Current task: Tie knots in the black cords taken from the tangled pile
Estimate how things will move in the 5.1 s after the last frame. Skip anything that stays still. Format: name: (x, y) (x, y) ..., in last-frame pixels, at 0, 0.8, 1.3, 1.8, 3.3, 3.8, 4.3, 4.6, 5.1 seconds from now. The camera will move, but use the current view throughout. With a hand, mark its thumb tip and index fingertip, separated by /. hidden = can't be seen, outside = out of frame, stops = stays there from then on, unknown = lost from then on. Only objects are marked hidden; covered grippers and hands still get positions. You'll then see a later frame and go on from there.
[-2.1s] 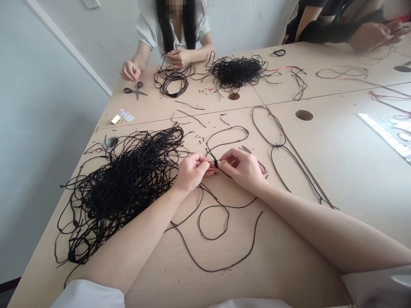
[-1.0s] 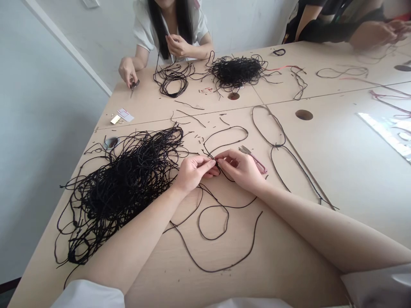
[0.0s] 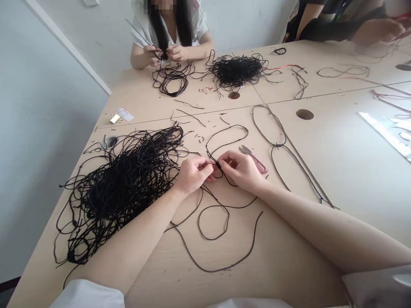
left hand: (213, 166)/(217, 168) (212, 157)/(211, 167) stops

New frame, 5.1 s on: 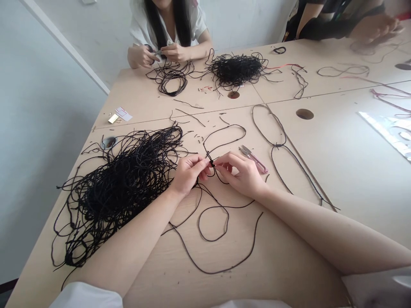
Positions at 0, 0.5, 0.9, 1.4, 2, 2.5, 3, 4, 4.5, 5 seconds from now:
black knotted cord: (212, 163) (213, 163) (214, 163) (215, 163) (215, 164) (219, 164) (215, 162) (217, 158) (234, 167) (256, 208)
left hand: (210, 160)/(211, 170) (211, 160)/(212, 168) (211, 164)/(213, 166) (205, 157)/(214, 161) (221, 167)/(218, 172) (222, 173)/(222, 164) (218, 164)/(216, 165) (213, 157)/(218, 157) (203, 143)/(197, 149) (249, 218)/(254, 220)
right hand: (222, 167)/(216, 167) (221, 166)/(215, 163) (222, 162)/(215, 162) (222, 161)/(217, 162) (219, 162)/(216, 165) (223, 156)/(222, 162) (220, 158)/(218, 164) (216, 163)/(216, 169) (243, 168)/(255, 182) (276, 210)/(264, 207)

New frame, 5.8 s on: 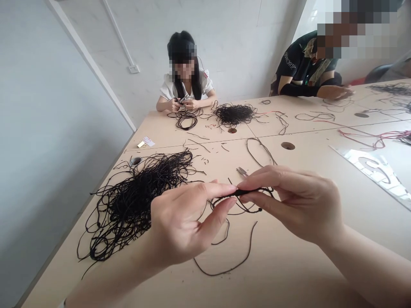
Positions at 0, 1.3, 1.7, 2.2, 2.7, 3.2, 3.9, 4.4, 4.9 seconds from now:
black knotted cord: (238, 193) (231, 188) (233, 185) (230, 182) (231, 186) (228, 187) (230, 180) (226, 185) (224, 173)
left hand: (228, 203)/(240, 191) (233, 189)/(232, 200) (230, 185)/(229, 197) (227, 182)/(229, 190) (228, 186)/(228, 194) (227, 186)/(227, 197) (225, 181)/(227, 187) (229, 183)/(224, 196) (210, 167)/(210, 183)
right hand: (246, 197)/(242, 190) (235, 189)/(231, 189) (239, 190)/(235, 179) (238, 184)/(233, 181) (234, 191)/(229, 184) (232, 189)/(230, 189) (236, 184)/(232, 178) (233, 187)/(226, 188) (230, 174)/(235, 177)

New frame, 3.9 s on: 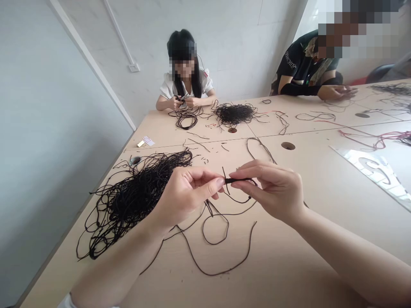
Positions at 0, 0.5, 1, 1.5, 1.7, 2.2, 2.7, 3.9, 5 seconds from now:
black knotted cord: (229, 181) (226, 185) (223, 173) (221, 177) (220, 176) (223, 185) (222, 179) (231, 196) (229, 190)
left hand: (225, 181)/(227, 188) (228, 183)/(224, 197) (210, 167)/(209, 183) (225, 179)/(225, 173) (226, 182)/(225, 178) (228, 190)/(225, 196) (225, 183)/(221, 178) (234, 197)/(225, 207) (233, 188)/(232, 198)
right hand: (235, 184)/(232, 178) (233, 188)/(226, 188) (230, 174)/(235, 177) (224, 193)/(226, 194) (228, 177)/(233, 186) (227, 178)/(231, 189) (232, 176)/(242, 180) (238, 194)/(242, 200) (242, 160)/(246, 183)

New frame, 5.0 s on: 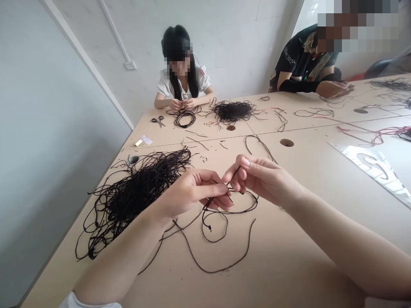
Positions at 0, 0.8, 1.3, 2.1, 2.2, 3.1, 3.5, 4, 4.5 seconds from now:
black knotted cord: (227, 188) (225, 188) (223, 186) (221, 180) (222, 181) (224, 180) (222, 188) (226, 195) (225, 190)
left hand: (231, 186)/(230, 196) (227, 184)/(225, 195) (225, 182)/(224, 192) (221, 177)/(227, 185) (220, 181)/(230, 180) (223, 182)/(224, 182) (221, 188)/(220, 192) (222, 192)/(220, 202) (220, 188)/(218, 195)
right hand: (240, 158)/(245, 180) (265, 140)/(267, 162) (273, 136)/(271, 156) (283, 122)/(283, 140) (283, 121)/(281, 140) (227, 181)/(224, 180) (224, 188)/(225, 194) (228, 195)/(232, 200) (229, 189)/(231, 195)

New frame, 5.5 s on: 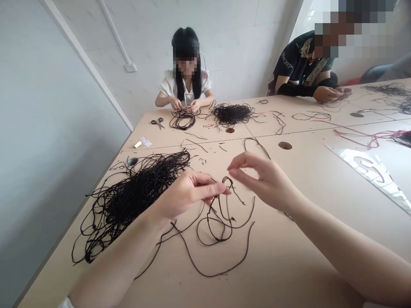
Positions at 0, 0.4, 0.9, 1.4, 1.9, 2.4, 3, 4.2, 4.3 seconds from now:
black knotted cord: (225, 185) (216, 177) (205, 172) (216, 176) (214, 177) (214, 178) (216, 176) (221, 181) (222, 181)
left hand: (228, 188)/(228, 197) (223, 183)/(223, 186) (208, 166)/(210, 168) (222, 174)/(223, 176) (219, 171)/(222, 179) (216, 170)/(222, 177) (215, 168)/(223, 172) (222, 175)/(228, 184) (223, 178)/(228, 183)
right hand: (231, 172)/(233, 175) (224, 185)/(234, 197) (224, 207)/(240, 214) (216, 194)/(218, 211) (220, 196)/(231, 211) (220, 200)/(233, 213) (220, 187)/(222, 203) (233, 180)/(227, 179) (233, 179)/(226, 178)

